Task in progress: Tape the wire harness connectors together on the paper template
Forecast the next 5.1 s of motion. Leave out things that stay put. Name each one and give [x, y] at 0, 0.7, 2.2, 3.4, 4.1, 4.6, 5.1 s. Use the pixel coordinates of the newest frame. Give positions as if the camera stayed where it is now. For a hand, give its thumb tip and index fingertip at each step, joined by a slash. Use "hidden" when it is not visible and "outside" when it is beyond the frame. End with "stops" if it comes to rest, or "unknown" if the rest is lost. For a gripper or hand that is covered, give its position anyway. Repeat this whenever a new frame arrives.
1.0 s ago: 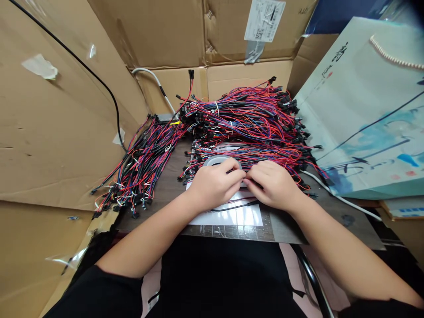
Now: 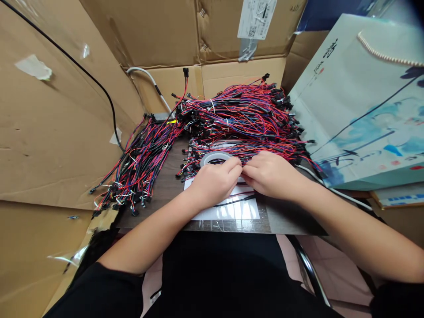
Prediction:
roll of black tape with grey core: [217, 164] [218, 165] [219, 165] [191, 149] [151, 166] [157, 168] [157, 168]
small piece of black tape: hidden hidden hidden [247, 191] [232, 195] [237, 203] [274, 217]
left hand: [239, 174]/[237, 172] [238, 175]/[236, 174] [239, 177]/[243, 152] [214, 164]/[200, 163] [176, 177]/[174, 174] [239, 209]/[243, 220] [252, 218]/[253, 238]
right hand: [244, 173]/[252, 178] [242, 177]/[250, 179] [245, 173]/[249, 174] [253, 200]/[246, 198] [237, 220]/[225, 191] [245, 217]/[229, 206] [289, 206]/[276, 193]

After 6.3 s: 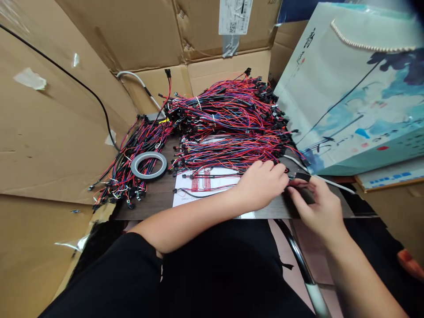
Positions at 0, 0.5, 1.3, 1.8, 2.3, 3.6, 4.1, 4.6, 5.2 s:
small piece of black tape: [301, 178] [296, 184] [293, 177] [284, 175] [287, 173] [210, 177] stops
red and black wire harness: [235, 177] [235, 177] [244, 186] [239, 185] [237, 182] [221, 181] stops
short black cable: [205, 195] [205, 195] [205, 195] [205, 195] [210, 209] [213, 210] stops
left hand: [282, 183]/[279, 180] [284, 188]/[278, 184] [234, 190]/[226, 194] [213, 189]/[207, 194] [208, 185]/[209, 188] [208, 185]/[208, 189] stops
right hand: [290, 191]/[293, 177] [295, 193]/[287, 179] [289, 188]/[288, 178] [282, 185]/[283, 175] [285, 182]/[284, 174] [217, 182]/[211, 178] [217, 183]/[209, 181] [213, 182]/[214, 183] [215, 183]/[215, 182]

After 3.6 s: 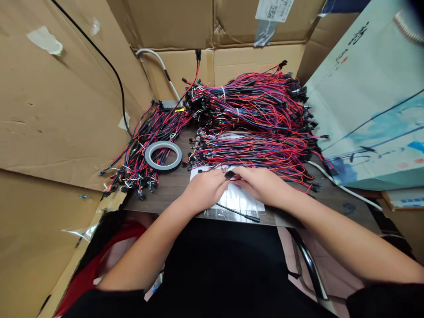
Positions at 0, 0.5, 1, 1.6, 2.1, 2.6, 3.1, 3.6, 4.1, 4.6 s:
right hand: [238, 181]/[230, 175] [238, 181]/[228, 178] [235, 180]/[234, 181] [237, 181]/[235, 181] [234, 183]/[234, 183] stops

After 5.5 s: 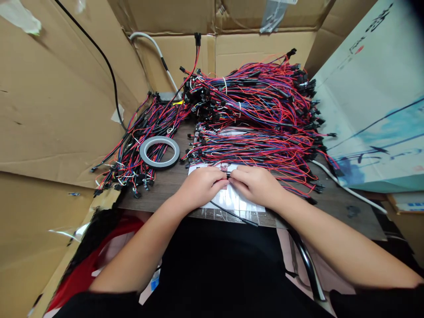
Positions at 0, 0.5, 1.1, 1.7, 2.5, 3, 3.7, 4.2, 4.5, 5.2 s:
left hand: [228, 182]/[224, 187] [227, 183]/[221, 189] [228, 183]/[225, 189] [228, 183]/[221, 191] [228, 181]/[224, 189] [227, 183]/[224, 189] [227, 183]/[229, 182] [226, 183]/[226, 184] [224, 182]/[228, 183] [218, 180]/[228, 180]
right hand: [233, 181]/[235, 183] [233, 180]/[237, 183] [245, 173]/[242, 168] [234, 182]/[239, 183] [240, 185]/[233, 183] [236, 184]/[233, 181] [237, 184]/[235, 182] [237, 183]/[233, 180] [235, 183]/[232, 181] [233, 185]/[231, 185]

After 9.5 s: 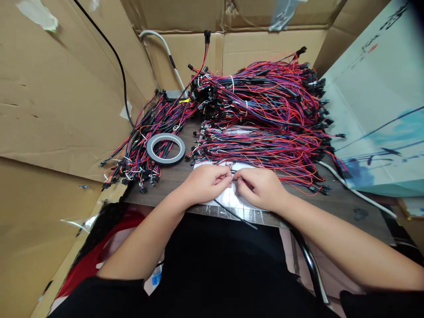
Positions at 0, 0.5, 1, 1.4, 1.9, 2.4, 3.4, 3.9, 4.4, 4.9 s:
red and black wire harness: [240, 177] [239, 176] [238, 176] [239, 176] [239, 176] [239, 176] [240, 175] [242, 175] [251, 176] [251, 175]
short black cable: [232, 214] [232, 214] [232, 214] [232, 214] [232, 214] [232, 214] [232, 214] [232, 214] [232, 205] [239, 201]
left hand: [229, 180]/[228, 186] [228, 176]/[225, 183] [229, 176]/[226, 183] [229, 176]/[228, 181] [228, 183]/[229, 181] [232, 182]/[228, 181] [230, 179]/[231, 174] [231, 180]/[228, 177] [227, 172]/[228, 171] [235, 193]/[232, 181]
right hand: [240, 182]/[235, 181] [236, 180]/[235, 180] [239, 178]/[236, 181] [236, 179]/[238, 179] [236, 179]/[238, 180] [236, 179]/[239, 179] [240, 180]/[239, 180] [238, 180]/[242, 182] [242, 205]/[244, 178] [266, 191]/[254, 180]

